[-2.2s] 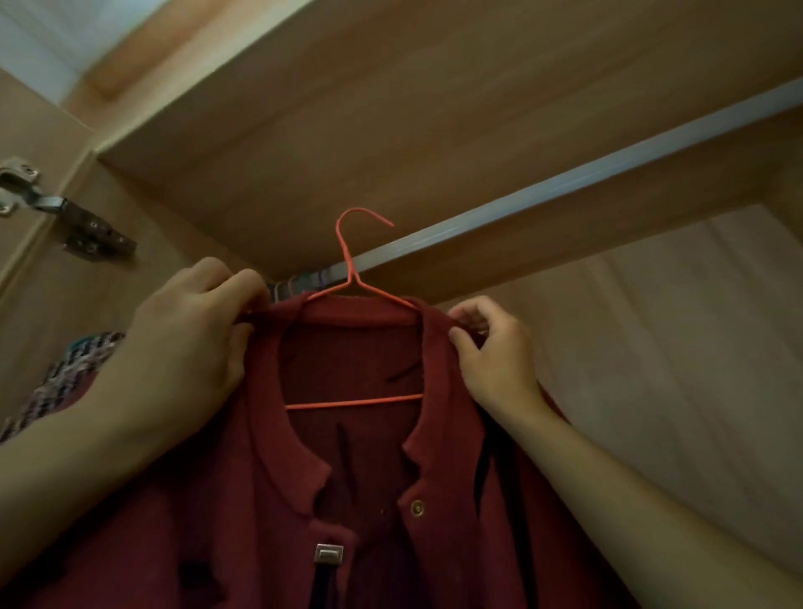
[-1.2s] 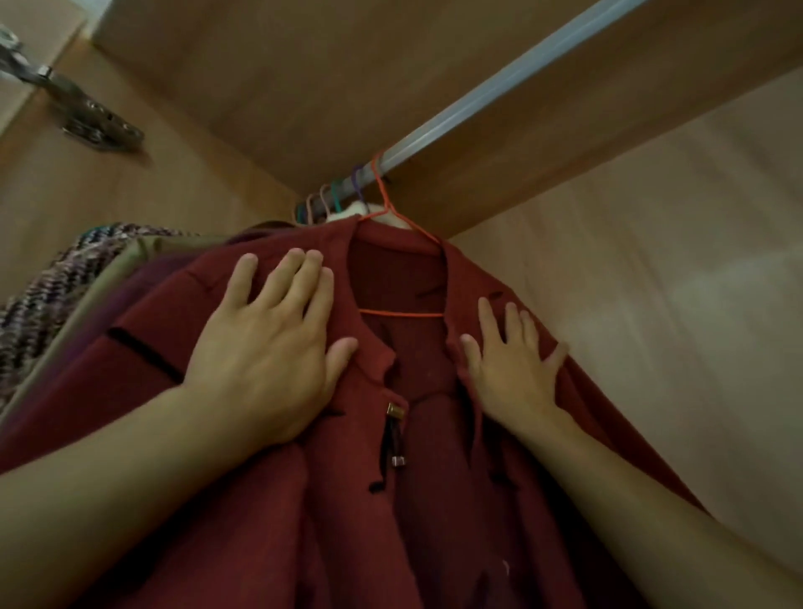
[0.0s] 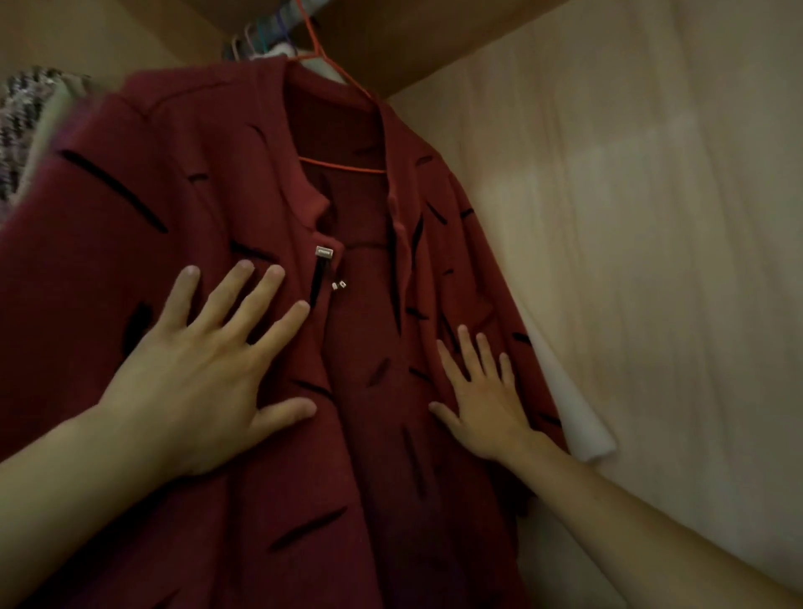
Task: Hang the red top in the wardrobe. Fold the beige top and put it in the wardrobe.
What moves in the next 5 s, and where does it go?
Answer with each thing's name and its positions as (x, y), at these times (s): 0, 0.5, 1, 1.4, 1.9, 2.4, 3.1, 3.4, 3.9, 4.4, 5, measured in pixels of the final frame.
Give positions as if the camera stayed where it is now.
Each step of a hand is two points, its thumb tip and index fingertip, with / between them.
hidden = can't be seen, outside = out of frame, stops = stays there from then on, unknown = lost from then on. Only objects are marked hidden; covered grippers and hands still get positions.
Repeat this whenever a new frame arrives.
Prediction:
left hand: (315, 403)/(288, 313) (349, 415)/(330, 325) (423, 551)/(412, 399) outside/(505, 606) unknown
right hand: (431, 401)/(444, 337) (454, 417)/(471, 338) (540, 514)/(540, 403) outside unknown

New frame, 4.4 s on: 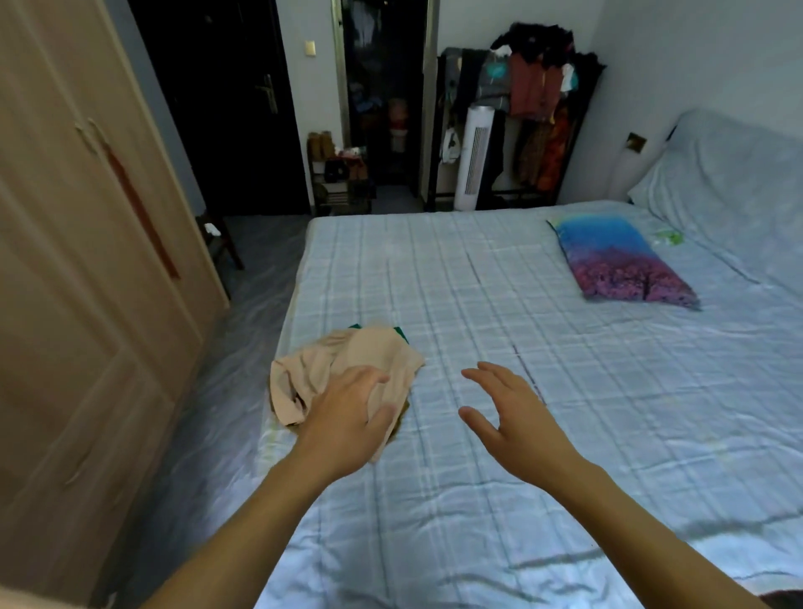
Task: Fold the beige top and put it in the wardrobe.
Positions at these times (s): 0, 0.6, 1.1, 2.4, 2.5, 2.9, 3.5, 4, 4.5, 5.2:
beige long-sleeved top: (351, 370) (351, 370) (351, 370) (352, 387) (351, 379) (352, 350) (420, 314) (567, 341) (613, 356) (623, 132)
left hand: (392, 398)/(388, 373) (367, 361)/(361, 349) (383, 415)/(372, 409) (363, 420)/(361, 420) (363, 400)/(361, 401) (373, 319)/(375, 316) (419, 226)/(423, 225) (554, 219)/(563, 224) (581, 221)/(583, 227) (555, 6)/(567, 7)
right hand: (462, 408)/(464, 368) (432, 360)/(432, 337) (433, 379)/(427, 363) (400, 422)/(388, 402) (396, 417)/(386, 398) (391, 354)/(390, 357) (526, 329)/(511, 324) (712, 294)/(712, 296) (736, 259)/(730, 267) (767, 41)/(757, 39)

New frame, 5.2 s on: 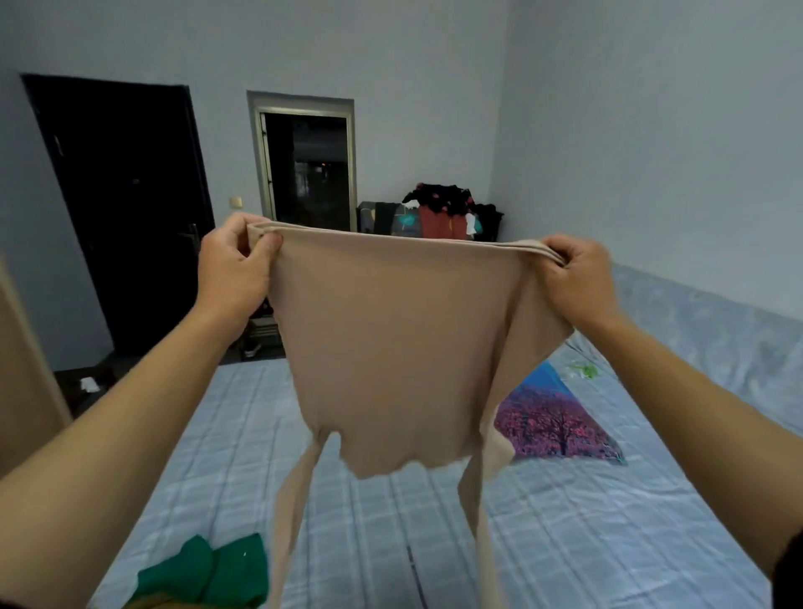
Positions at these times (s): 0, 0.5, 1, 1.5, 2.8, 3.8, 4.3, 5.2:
beige long-sleeved top: (401, 352) (438, 548) outside outside outside outside (438, 475) (544, 606)
left hand: (274, 229)/(281, 233) (293, 475)/(298, 485) outside outside outside (398, 547)/(388, 552) (399, 418)/(397, 422) (475, 437)/(480, 447)
right hand: (534, 256)/(521, 255) (547, 494)/(537, 497) outside outside outside (498, 563)/(494, 565) (522, 417)/(515, 419) (540, 428)/(560, 460)

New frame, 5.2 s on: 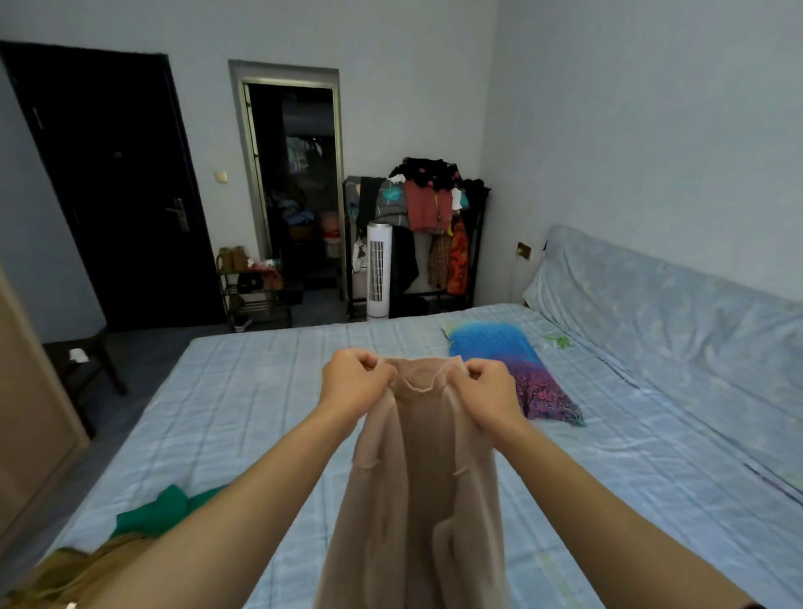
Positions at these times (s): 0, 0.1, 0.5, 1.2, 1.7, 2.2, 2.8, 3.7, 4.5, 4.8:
beige long-sleeved top: (420, 502) (431, 507) (432, 466) (447, 500) (427, 508) (420, 478) (392, 507) (357, 449) (404, 593) outside
left hand: (390, 373)/(389, 380) (406, 373)/(405, 380) (416, 364)/(443, 351) (445, 397)/(443, 375) (431, 372)/(445, 366) (406, 354)/(407, 348) (368, 368)/(367, 363) (312, 351)/(309, 354) (315, 603)/(328, 596) outside
right hand: (451, 367)/(465, 394) (443, 366)/(457, 393) (424, 367)/(438, 366) (449, 383)/(443, 373) (465, 459)/(464, 442) (487, 420)/(499, 438) (479, 481)/(490, 488) (468, 428)/(460, 423) (543, 598)/(529, 586) outside

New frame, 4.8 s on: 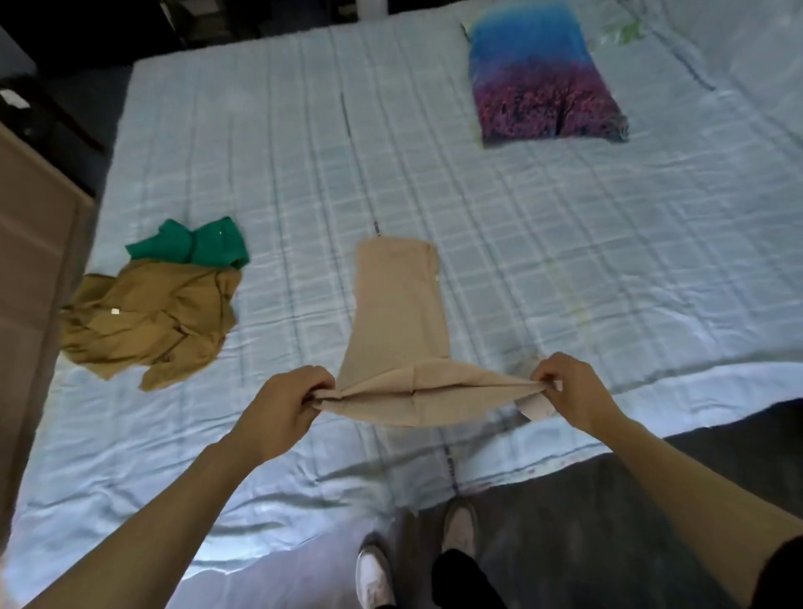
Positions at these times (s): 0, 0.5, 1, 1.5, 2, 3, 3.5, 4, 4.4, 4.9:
beige long-sleeved top: (404, 352) (397, 408) (395, 404) (395, 404) (405, 384) (413, 381) (431, 374) (406, 364) (395, 381) (401, 394)
left hand: (316, 402)/(331, 400) (297, 532)/(316, 524) (352, 463)/(357, 450) (492, 413)/(494, 402) (548, 383)/(523, 365) (587, 397)/(595, 386) (604, 338)/(607, 331) (434, 235)/(448, 241) (373, 315)/(367, 303) (400, 367)/(406, 346)
right hand: (552, 391)/(539, 386) (513, 492)/(508, 483) (498, 463)/(506, 450) (560, 425)/(564, 424) (548, 389)/(559, 401) (609, 394)/(612, 414) (596, 340)/(589, 339) (441, 276)/(443, 251) (421, 338)/(423, 316) (399, 376)/(417, 348)

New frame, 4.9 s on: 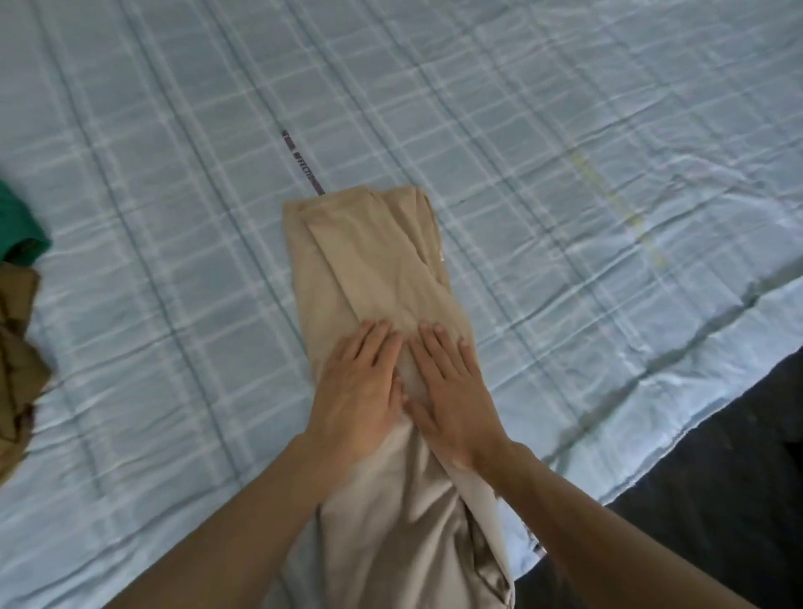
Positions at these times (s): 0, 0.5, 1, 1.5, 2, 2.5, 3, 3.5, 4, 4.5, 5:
beige long-sleeved top: (395, 402) (395, 417) (407, 416) (408, 413) (402, 409) (400, 409) (404, 408) (412, 442) (405, 401) (392, 336) (394, 346)
left hand: (397, 377)/(396, 335) (441, 503)/(452, 476) (485, 476)/(474, 412) (461, 493)/(475, 459) (409, 535)/(414, 516) outside outside outside (356, 458)/(353, 461) (308, 247)/(293, 234) (377, 331)/(365, 284)
right hand: (401, 393)/(416, 335) (487, 448)/(491, 453) (521, 458)/(522, 472) (503, 476)/(499, 470) (456, 542)/(441, 485) (482, 591)/(459, 531) outside/(471, 569) outside (492, 432)/(510, 470) (413, 289)/(419, 241) (394, 353)/(400, 299)

